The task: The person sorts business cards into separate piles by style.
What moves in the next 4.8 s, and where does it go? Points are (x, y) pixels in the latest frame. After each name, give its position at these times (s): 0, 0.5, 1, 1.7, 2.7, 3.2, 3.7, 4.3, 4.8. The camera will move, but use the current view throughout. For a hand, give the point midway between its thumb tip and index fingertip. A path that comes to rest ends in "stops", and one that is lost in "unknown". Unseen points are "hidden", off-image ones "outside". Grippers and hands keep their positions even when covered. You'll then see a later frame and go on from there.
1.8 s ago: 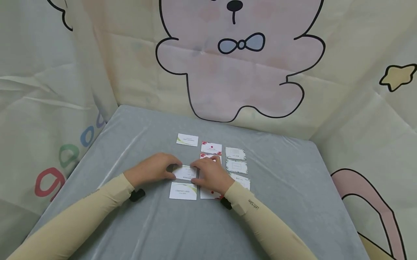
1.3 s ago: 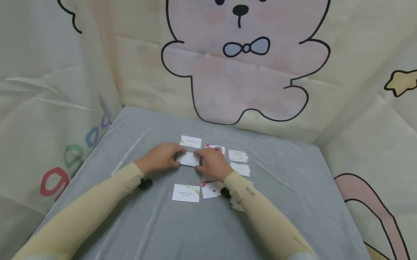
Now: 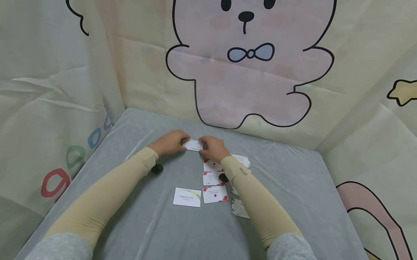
white business card with yellow-green curves: (187, 197) (187, 197) (188, 195) (188, 182) (194, 146) (194, 146) (198, 146) stops
left hand: (190, 143) (185, 159) (183, 194) (182, 180) (190, 142) (191, 144) (201, 145) (215, 149) (214, 147)
right hand: (201, 145) (203, 157) (194, 197) (197, 185) (202, 146) (201, 146) (218, 147) (227, 153) (226, 150)

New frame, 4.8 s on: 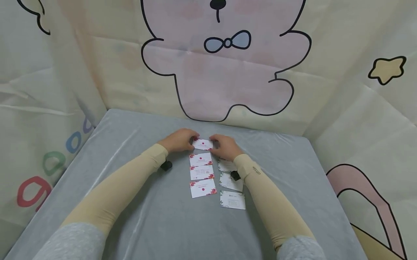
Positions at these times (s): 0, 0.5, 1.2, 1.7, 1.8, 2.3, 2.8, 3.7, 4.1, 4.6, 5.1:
white business card with red flowers: (201, 159) (201, 158) (202, 156) (204, 143) (203, 143) (203, 144) (202, 144) (202, 144) (202, 144) (202, 144) hidden
white business card with red flowers: (202, 172) (202, 172) (202, 172) (202, 172) (202, 172) (202, 172) (202, 172) (201, 169) (201, 168) (201, 167) (204, 144)
left hand: (199, 142) (199, 157) (198, 156) (200, 141) (200, 140) (200, 142) (200, 142) (196, 170) (197, 169) (197, 166) (200, 142)
right hand: (212, 144) (211, 157) (209, 159) (211, 144) (211, 144) (210, 145) (210, 145) (209, 171) (209, 169) (209, 167) (210, 145)

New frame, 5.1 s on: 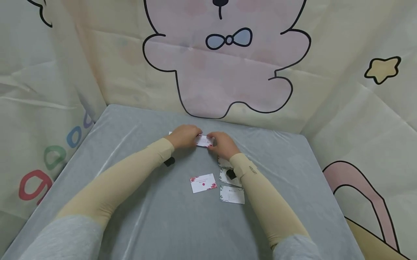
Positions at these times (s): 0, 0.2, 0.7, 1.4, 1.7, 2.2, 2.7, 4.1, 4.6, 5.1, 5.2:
white business card with red flowers: (203, 183) (203, 183) (203, 183) (203, 183) (203, 183) (203, 178) (203, 178) (204, 141) (212, 139) stops
left hand: (200, 139) (201, 138) (201, 139) (200, 143) (202, 171) (199, 178) (198, 175) (201, 138) (210, 141) (227, 147) (227, 147)
right hand: (210, 142) (211, 141) (209, 141) (210, 146) (212, 173) (212, 180) (212, 178) (210, 141) (222, 142) (236, 149) (236, 149)

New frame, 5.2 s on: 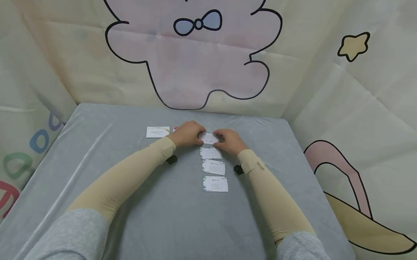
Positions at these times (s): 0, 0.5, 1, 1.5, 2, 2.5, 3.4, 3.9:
white business card with green leaves: (210, 153) (210, 153) (210, 153) (210, 154) (210, 153) (208, 140) (208, 135) (207, 135)
left hand: (207, 138) (206, 134) (205, 135) (208, 153) (207, 153) (204, 137) (206, 134) (208, 146)
right hand: (216, 139) (215, 135) (217, 137) (222, 154) (219, 154) (216, 141) (214, 135) (219, 145)

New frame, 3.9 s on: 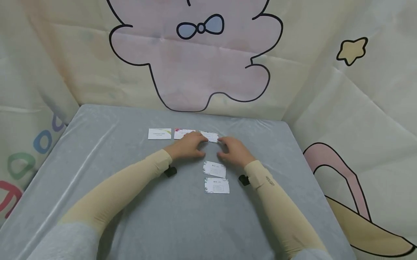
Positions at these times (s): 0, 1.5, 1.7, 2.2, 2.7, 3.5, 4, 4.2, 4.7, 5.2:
white business card with green leaves: (214, 169) (212, 164) (212, 164) (212, 164) (209, 142) (209, 136) stops
left hand: (209, 147) (209, 166) (208, 166) (207, 164) (205, 141) (206, 135) (208, 142) (211, 158) (213, 187) (211, 182)
right hand: (220, 147) (217, 165) (217, 166) (216, 166) (216, 143) (213, 136) (215, 141) (219, 154) (219, 185) (219, 184)

